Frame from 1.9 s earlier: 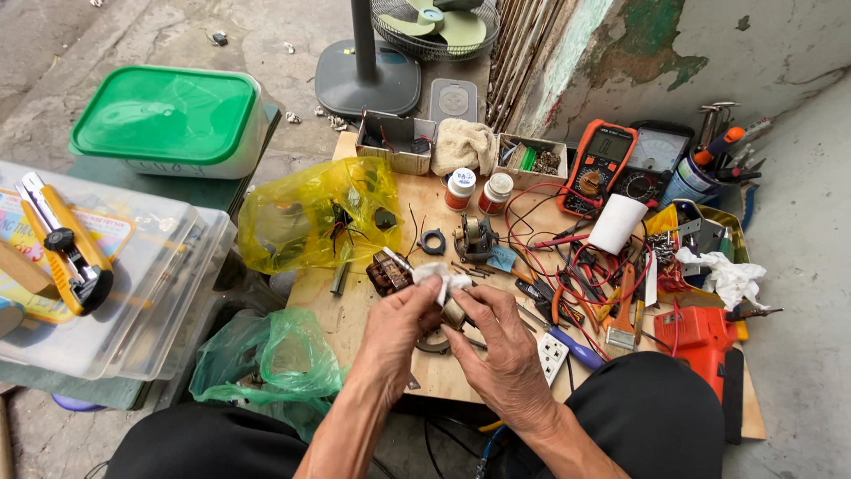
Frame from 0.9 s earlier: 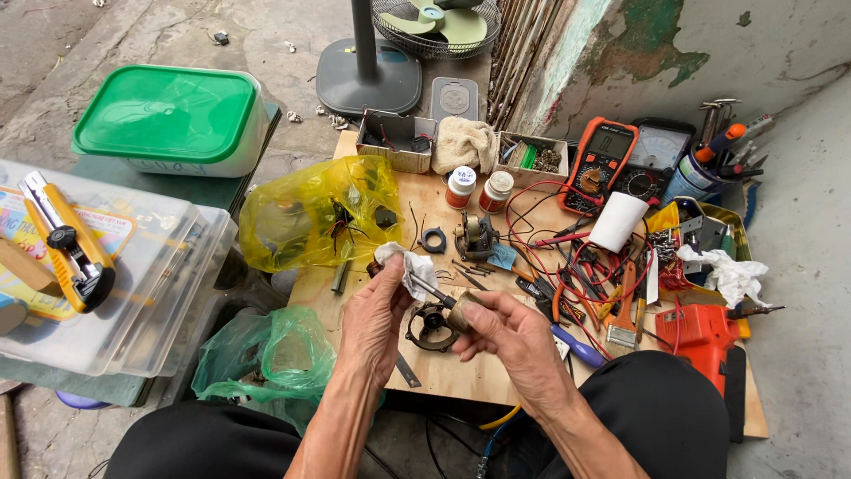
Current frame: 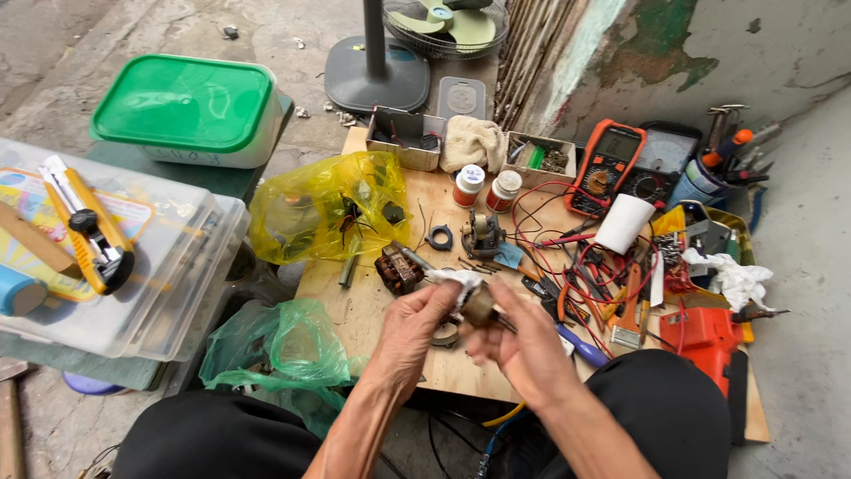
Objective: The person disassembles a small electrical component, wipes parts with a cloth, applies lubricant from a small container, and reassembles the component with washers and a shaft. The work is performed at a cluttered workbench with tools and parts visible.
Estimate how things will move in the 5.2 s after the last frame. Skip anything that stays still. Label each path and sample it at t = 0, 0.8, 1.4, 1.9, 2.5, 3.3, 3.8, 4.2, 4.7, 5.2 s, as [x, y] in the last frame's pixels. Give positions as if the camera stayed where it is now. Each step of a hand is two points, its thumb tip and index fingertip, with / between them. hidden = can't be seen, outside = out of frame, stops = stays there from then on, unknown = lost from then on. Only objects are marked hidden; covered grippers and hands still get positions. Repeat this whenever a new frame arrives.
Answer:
metal motor rotor with shaft: [477, 305] [469, 314] [493, 286] [482, 287] [485, 284] [487, 286] [486, 285] [495, 279] [496, 288] [504, 303]
white wiping tissue: [455, 282] [457, 289] [444, 285] [453, 289] [457, 279] [437, 272] [463, 301] [476, 317] [485, 333] [505, 346]
left hand: [456, 285]/[471, 294] [455, 289]/[468, 308] [430, 289]/[448, 288] [457, 293]/[483, 296] [467, 290]/[482, 293] [443, 284]/[459, 287] [459, 314]/[478, 330] [459, 306]/[486, 307] [490, 319]/[512, 339] [508, 338]/[509, 363]
right hand: [493, 285]/[469, 301] [484, 297]/[471, 303] [492, 292]/[501, 276] [471, 302]/[491, 282] [506, 278]/[486, 279] [506, 282]/[490, 281] [503, 287]/[499, 281] [514, 279]/[500, 271] [518, 288]/[483, 268] [497, 297]/[491, 264]

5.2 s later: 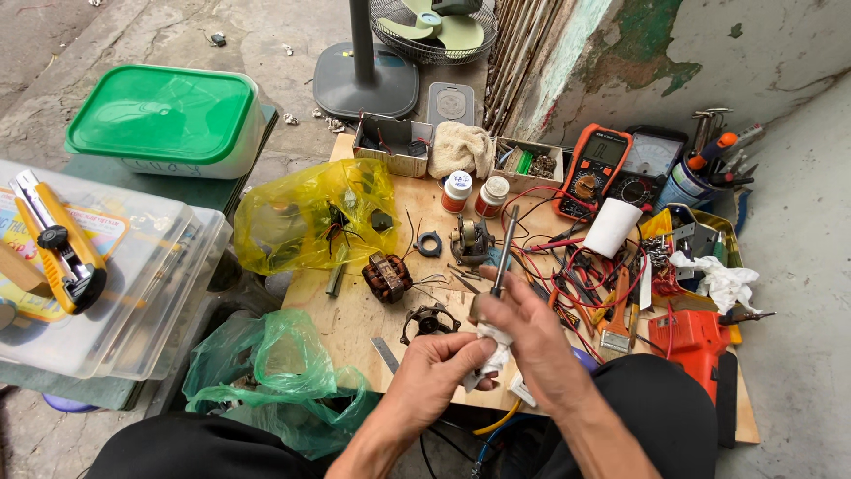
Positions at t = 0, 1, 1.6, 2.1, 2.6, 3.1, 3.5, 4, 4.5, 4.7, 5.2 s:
metal motor rotor with shaft: [488, 309] [486, 293] [491, 291] [481, 290] [496, 300] [472, 320] [467, 315] [497, 299] [488, 312] [471, 325] [474, 305]
white wiping tissue: [489, 353] [486, 330] [471, 329] [462, 329] [434, 318] [431, 304] [440, 301] [436, 298] [438, 301] [435, 309] [451, 312]
left hand: [493, 344]/[493, 369] [485, 325]/[495, 347] [471, 314]/[487, 326] [461, 315]/[484, 318] [424, 308]/[436, 294] [431, 323]/[444, 296] [436, 312]/[440, 290] [415, 316]/[415, 289] [413, 298]/[416, 294] [420, 302]/[428, 303] [432, 304]/[448, 314]
right hand: [480, 303]/[476, 269] [485, 294]/[465, 271] [486, 297]/[480, 260] [487, 284]/[470, 270] [496, 295]/[492, 268] [468, 320]/[462, 290] [463, 315]/[458, 286] [501, 294]/[489, 281] [488, 306]/[482, 288] [471, 325]/[459, 293] [458, 319]/[476, 281]

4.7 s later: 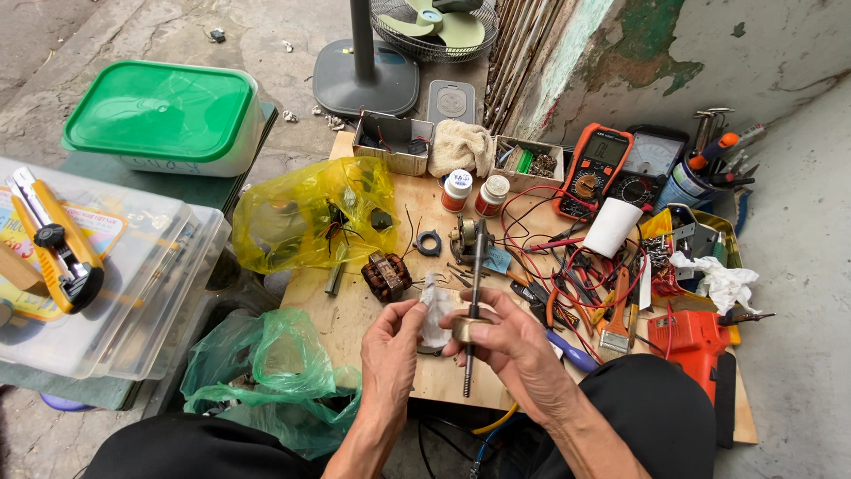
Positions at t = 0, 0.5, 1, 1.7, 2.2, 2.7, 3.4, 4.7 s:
metal motor rotor with shaft: [471, 330] [474, 309] [446, 318] [457, 330] [464, 331] [478, 325] [479, 326] [473, 339]
white wiping tissue: [435, 313] [450, 316] [442, 310] [438, 305] [448, 305] [465, 298] [462, 300] [452, 314]
left hand: [420, 306]/[428, 307] [431, 308]/[448, 318] [431, 307]/[458, 303] [432, 312]/[461, 314] [443, 314]/[483, 317] [456, 301]/[478, 303] [462, 303]/[496, 321] [454, 311]/[489, 330]
right hand: [471, 330]/[459, 297] [457, 323]/[476, 284] [441, 337]/[461, 287] [458, 255]/[451, 246] [479, 247]/[469, 248] [491, 231]/[489, 241] [497, 234]/[492, 250] [489, 243]/[488, 248]

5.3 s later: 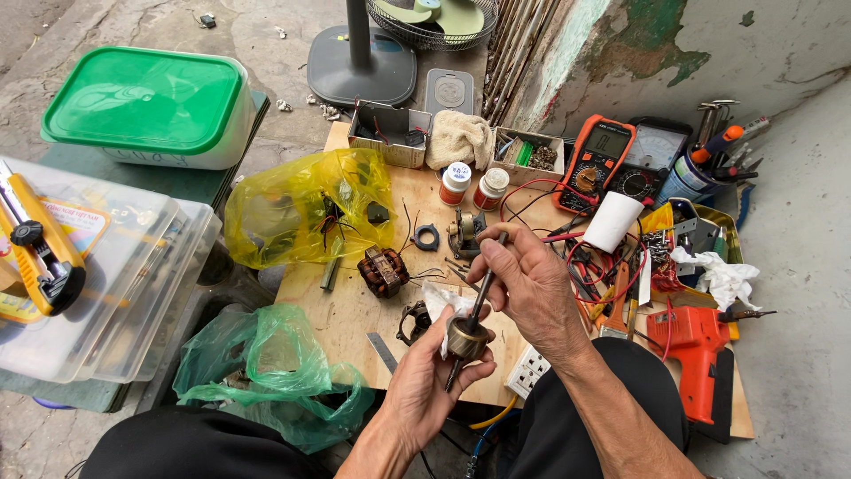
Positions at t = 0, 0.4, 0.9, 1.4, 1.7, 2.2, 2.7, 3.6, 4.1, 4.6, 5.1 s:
metal motor rotor with shaft: [467, 338] [466, 335] [458, 340] [463, 335] [459, 338] [433, 349] [464, 332] [427, 303] [428, 288] [417, 299] [414, 298]
white wiping tissue: [445, 309] [444, 315] [430, 311] [430, 312] [424, 312] [422, 318] [370, 301] [404, 307] [413, 305] [420, 303] [398, 298]
left hand: [448, 306]/[485, 312] [451, 310]/[483, 324] [440, 308]/[466, 312] [444, 305]/[482, 323] [449, 315]/[466, 316] [439, 323]/[446, 325] [378, 299]/[393, 291] [426, 312]/[430, 332] [383, 300]/[413, 291] [392, 298]/[431, 290] [371, 290]/[408, 273]
right hand: [486, 246]/[479, 242] [485, 244]/[481, 238] [471, 254]/[459, 240] [488, 244]/[478, 233] [482, 251]/[476, 248] [491, 338]/[495, 332] [507, 342]/[506, 332] [447, 343]/[454, 371] [455, 331]/[455, 320] [442, 349]/[442, 329] [447, 334]/[428, 366]

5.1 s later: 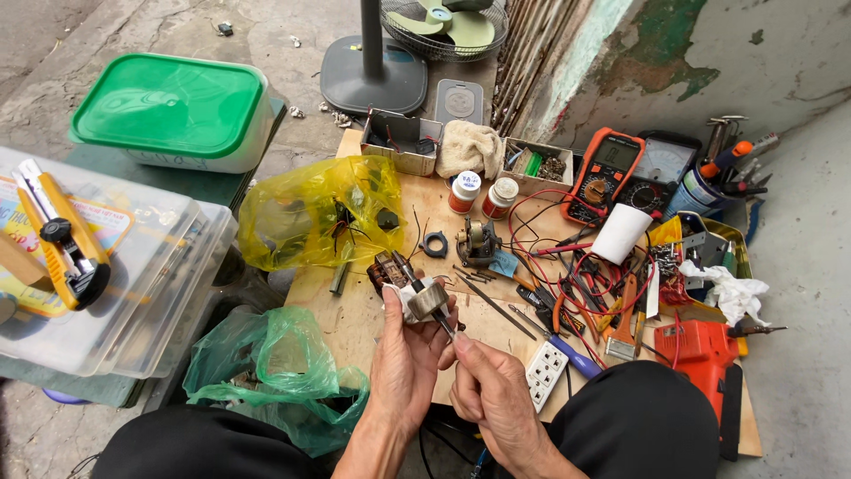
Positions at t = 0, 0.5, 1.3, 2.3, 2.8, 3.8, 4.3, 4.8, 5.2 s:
metal motor rotor with shaft: [427, 301] [424, 301] [424, 316] [432, 316] [463, 358] [464, 332] [476, 316] [498, 301] [507, 320]
white wiping tissue: [411, 301] [406, 293] [416, 305] [421, 313] [448, 373] [455, 353] [424, 328] [374, 309] [441, 288]
left hand: [385, 292]/[421, 277] [396, 300]/[431, 270] [419, 301]/[434, 283] [417, 312]/[453, 306] [449, 391]/[486, 337] [480, 353]/[480, 299] [435, 324]/[440, 293] [358, 271]/[393, 293] [446, 283]/[441, 271]
right hand: [459, 337]/[440, 369] [459, 337]/[434, 372] [450, 351]/[438, 361] [451, 347]/[442, 342] [478, 379]/[445, 347] [480, 358]/[488, 318] [477, 348]/[481, 299] [509, 279]/[494, 297] [501, 312]/[497, 308]

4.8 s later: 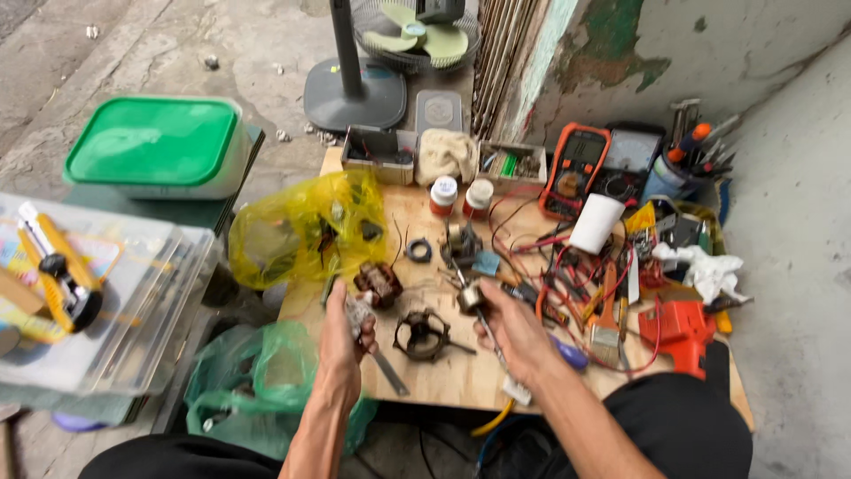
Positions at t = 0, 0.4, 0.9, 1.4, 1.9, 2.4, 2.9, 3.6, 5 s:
metal motor rotor with shaft: [471, 299] [483, 316] [476, 306] stops
white wiping tissue: [358, 317] [421, 291] [445, 306] [466, 318] stops
small white bottle with red-orange label: [476, 201] [476, 201] [476, 201] [476, 201] [481, 193] [544, 227] [487, 302] [466, 306] [488, 357]
off-white bottle cap: [481, 189] [481, 189] [481, 189] [481, 189] [484, 183] [553, 207] [478, 259] [442, 278] [501, 333]
left hand: [339, 281]/[375, 300] [422, 287]/[420, 276] [445, 280]/[447, 265] [466, 251]/[431, 276] [485, 188]/[497, 180] [562, 219]/[568, 188] [466, 236]/[494, 248] [436, 254]/[478, 259] [380, 267]/[411, 251]
right hand: [480, 277]/[469, 296] [477, 309]/[476, 307] [462, 320]/[474, 296] [506, 264]/[510, 254] [545, 221]/[550, 212] [506, 244]/[523, 199] [479, 306]/[499, 258] [495, 314]/[445, 281] [471, 366]/[498, 348]

